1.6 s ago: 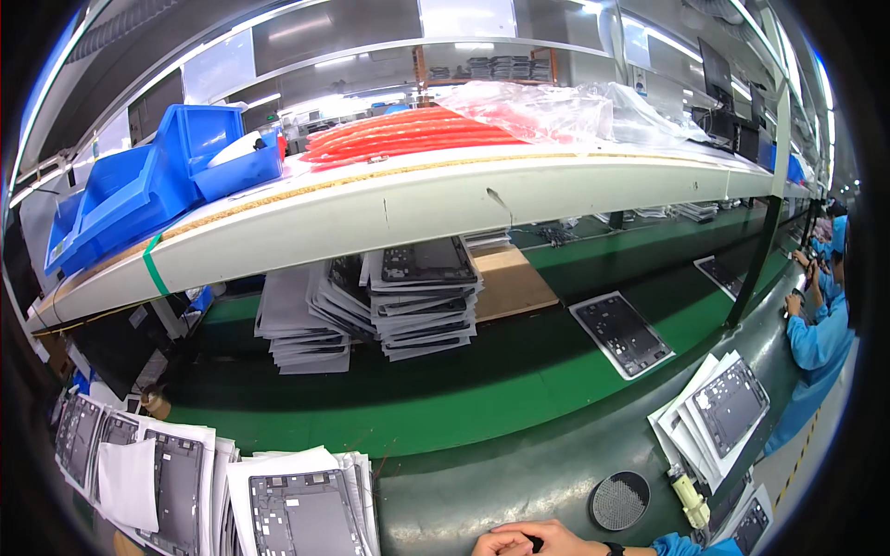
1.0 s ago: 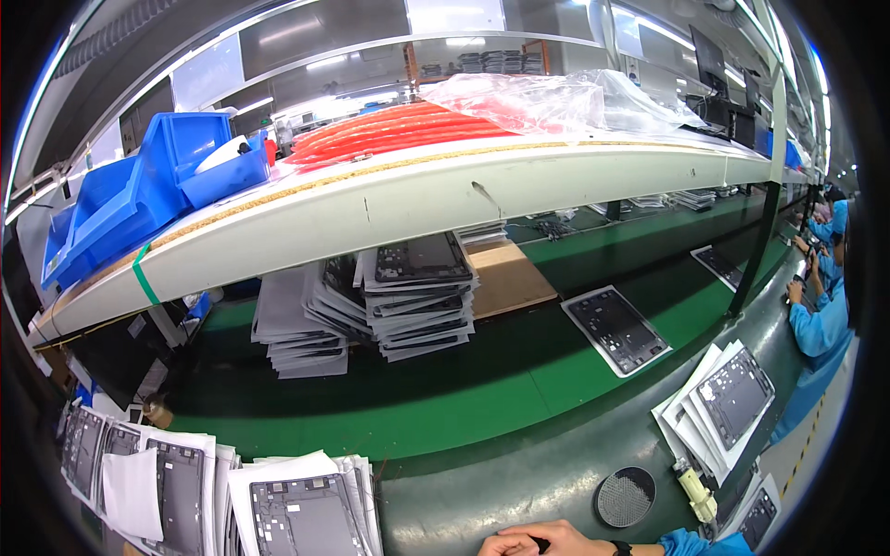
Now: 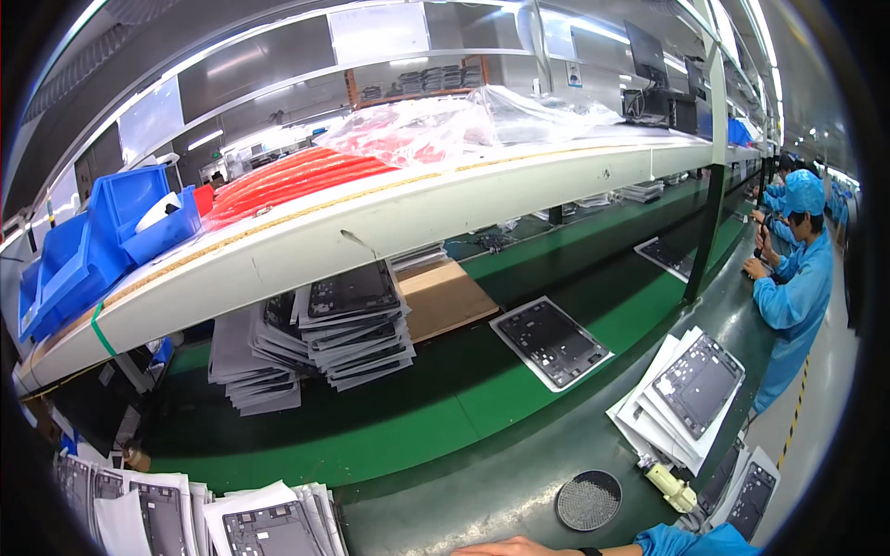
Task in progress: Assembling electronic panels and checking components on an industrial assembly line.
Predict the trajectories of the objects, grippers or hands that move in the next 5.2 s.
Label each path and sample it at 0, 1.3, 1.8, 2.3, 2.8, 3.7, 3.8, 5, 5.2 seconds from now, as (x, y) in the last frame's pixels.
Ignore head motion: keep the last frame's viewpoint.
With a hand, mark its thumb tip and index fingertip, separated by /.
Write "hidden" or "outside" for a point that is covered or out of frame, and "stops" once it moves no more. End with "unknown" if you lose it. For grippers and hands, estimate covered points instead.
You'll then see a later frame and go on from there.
dark tablet panel on white sheet: (551, 342) (551, 342) (551, 342) (551, 342) (514, 359) (497, 532) (503, 537) (548, 536) (541, 529)
cream electric screwdriver: (669, 485) (669, 485) (669, 485) (669, 485) (669, 485) (669, 485) (669, 485) (691, 454) (672, 432)
left hand: outside outside outside outside outside outside outside (522, 553)/(523, 524) outside/(520, 528)
right hand: outside/(464, 551) outside/(463, 554) outside (596, 456)/(593, 428) (571, 382)/(567, 378) outside outside (777, 468)/(759, 460) (751, 420)/(727, 414)

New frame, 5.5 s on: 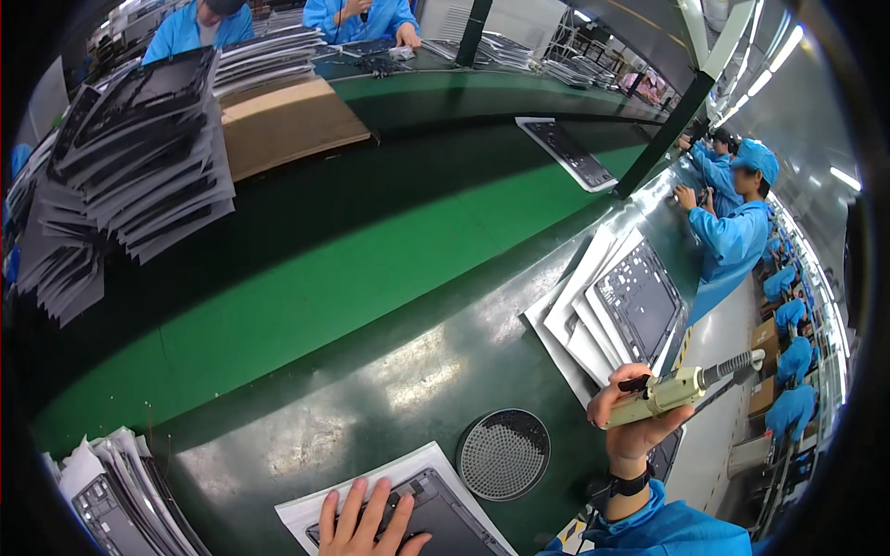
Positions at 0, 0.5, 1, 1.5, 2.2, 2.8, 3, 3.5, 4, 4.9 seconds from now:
dark tablet panel on white sheet: (424, 525) (423, 518) (419, 516) (416, 519) (371, 552) (412, 549) (423, 535) (425, 532) (427, 529) (412, 539)
cream electric screwdriver: (661, 395) (609, 445) (584, 450) (582, 460) (481, 552) (496, 534) (611, 515) (601, 485) (589, 488) (621, 502)
right hand: (694, 407)/(622, 374) (666, 490)/(572, 433) (635, 495)/(546, 441) (630, 505)/(543, 440) outside/(471, 500) outside/(445, 492) (664, 536)/(560, 486) (634, 526)/(549, 462) (625, 520)/(544, 464) (659, 530)/(576, 466)

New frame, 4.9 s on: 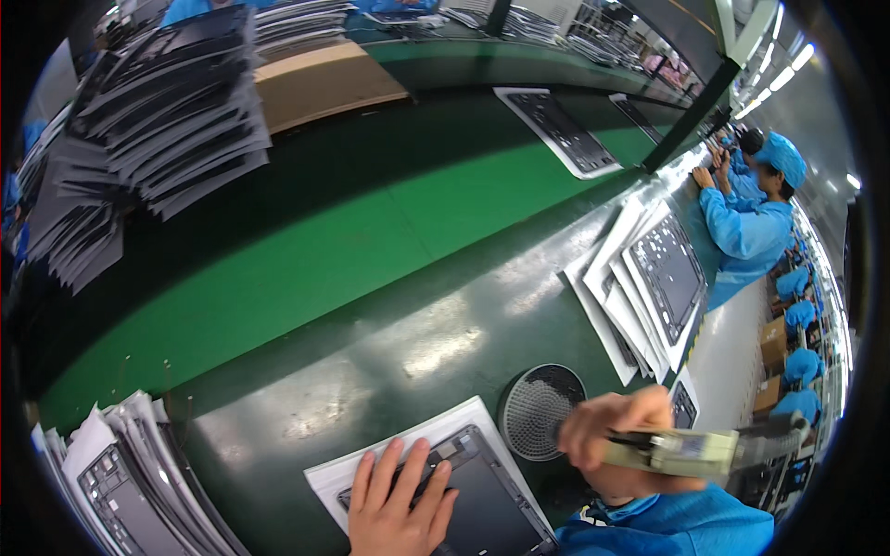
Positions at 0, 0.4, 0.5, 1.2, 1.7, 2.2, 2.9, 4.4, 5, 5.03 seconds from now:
dark tablet panel on white sheet: (456, 500) (449, 513) (452, 515) (456, 520) (456, 507) (447, 488) (336, 518) (111, 499) stops
dark tablet panel on white sheet: (558, 132) (558, 132) (558, 132) (558, 132) (558, 132) (558, 132) (558, 132) (558, 132) (494, 140) (486, 138)
cream electric screwdriver: (674, 450) (582, 523) (573, 521) (510, 510) (687, 454) (643, 391) stops
left hand: (446, 495)/(443, 471) (447, 496)/(440, 472) (450, 495)/(444, 472) (443, 491)/(438, 473) (433, 484)/(428, 460) (399, 522)/(390, 495) outside (485, 452)/(486, 441) (468, 457)/(468, 449) (466, 459)/(465, 451)
right hand: (699, 490)/(625, 419) outside/(498, 496) outside/(491, 491) (508, 549)/(446, 480) (730, 468)/(682, 387) (626, 398)/(601, 394) (527, 529)/(519, 495) (596, 147)/(583, 151) (507, 201)/(507, 202) (502, 200)/(502, 199)

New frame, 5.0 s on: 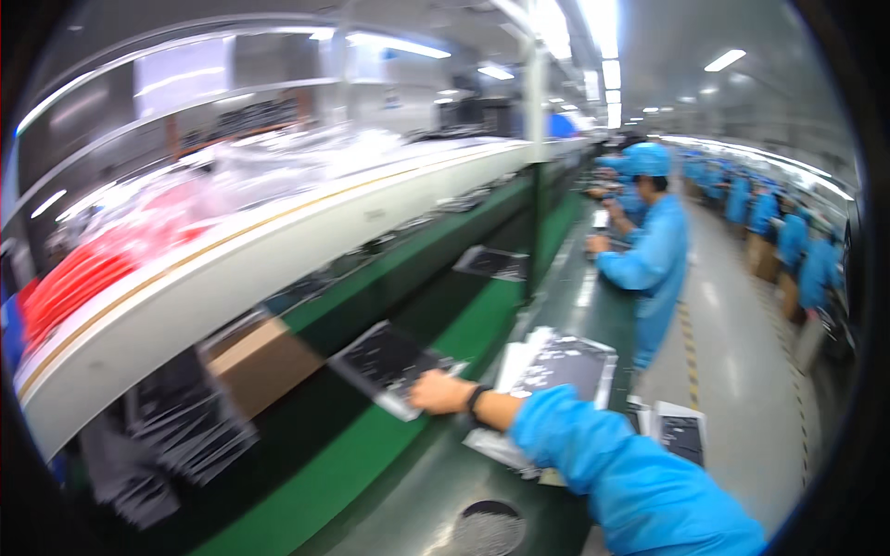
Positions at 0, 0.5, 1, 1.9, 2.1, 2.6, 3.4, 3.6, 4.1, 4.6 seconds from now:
dark tablet panel on white sheet: (394, 366) (387, 447) outside outside outside outside outside outside outside outside
cream electric screwdriver: (577, 477) (577, 477) (577, 477) (577, 477) (577, 477) (605, 472) (587, 471) (559, 506) (541, 514) (531, 519)
left hand: outside outside/(370, 540) outside outside outside outside stops
right hand: (424, 402)/(425, 400) (388, 503)/(370, 495) outside (601, 525)/(593, 517) (603, 528)/(602, 492) (670, 465)/(655, 447) (569, 487)/(560, 466) (518, 531)/(514, 504) (503, 535)/(496, 512) (497, 538)/(495, 514)

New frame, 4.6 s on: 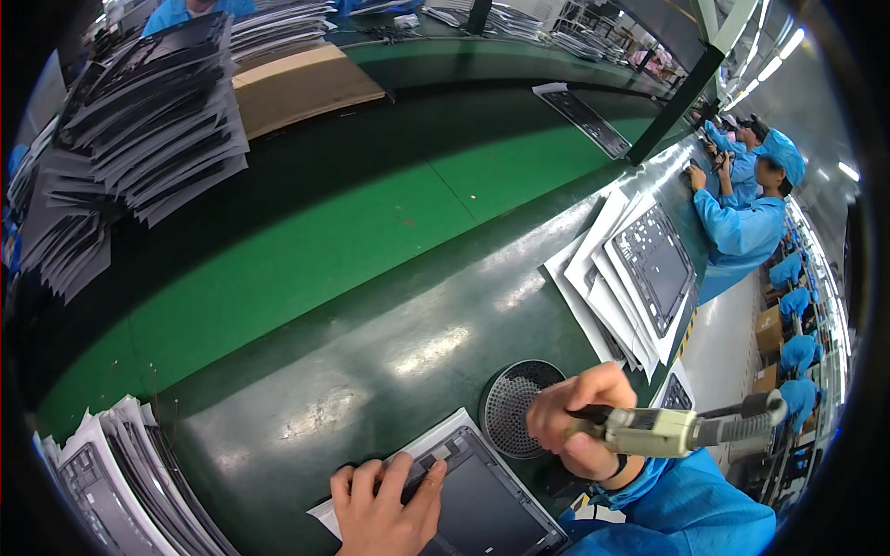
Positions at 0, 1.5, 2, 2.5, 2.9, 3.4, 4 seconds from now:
dark tablet panel on white sheet: (466, 496) (462, 508) (469, 501) (470, 499) (470, 500) (460, 507) (451, 519)
cream electric screwdriver: (636, 430) (604, 474) (659, 423) (647, 422) (646, 421) (700, 472) (534, 522)
right hand: (572, 443)/(586, 400) (528, 485)/(546, 436) (586, 443)/(603, 398) (578, 434)/(592, 396) (576, 433)/(591, 395) (627, 496)/(635, 436) (464, 519)/(470, 480)

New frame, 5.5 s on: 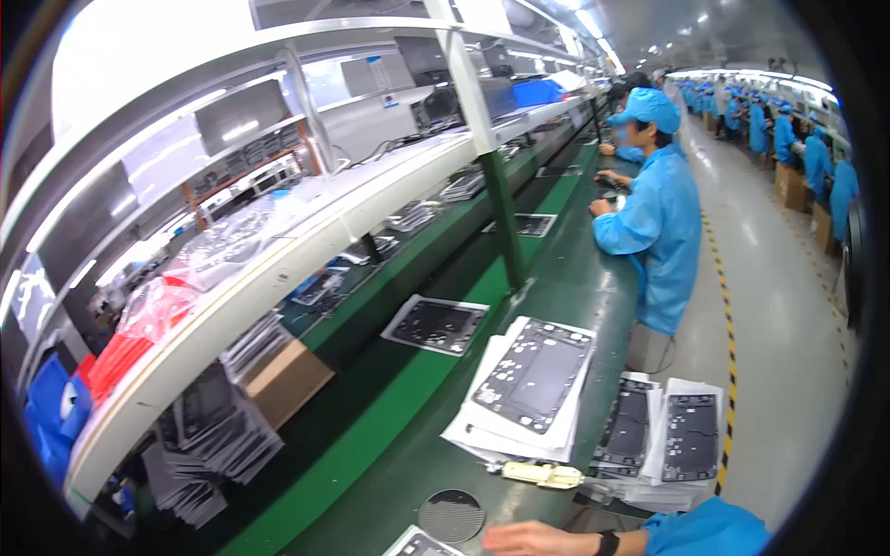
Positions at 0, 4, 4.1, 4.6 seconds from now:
dark tablet panel on white sheet: (421, 546) outside stops
dark tablet panel on white sheet: (435, 324) (435, 324) (435, 324) (402, 371)

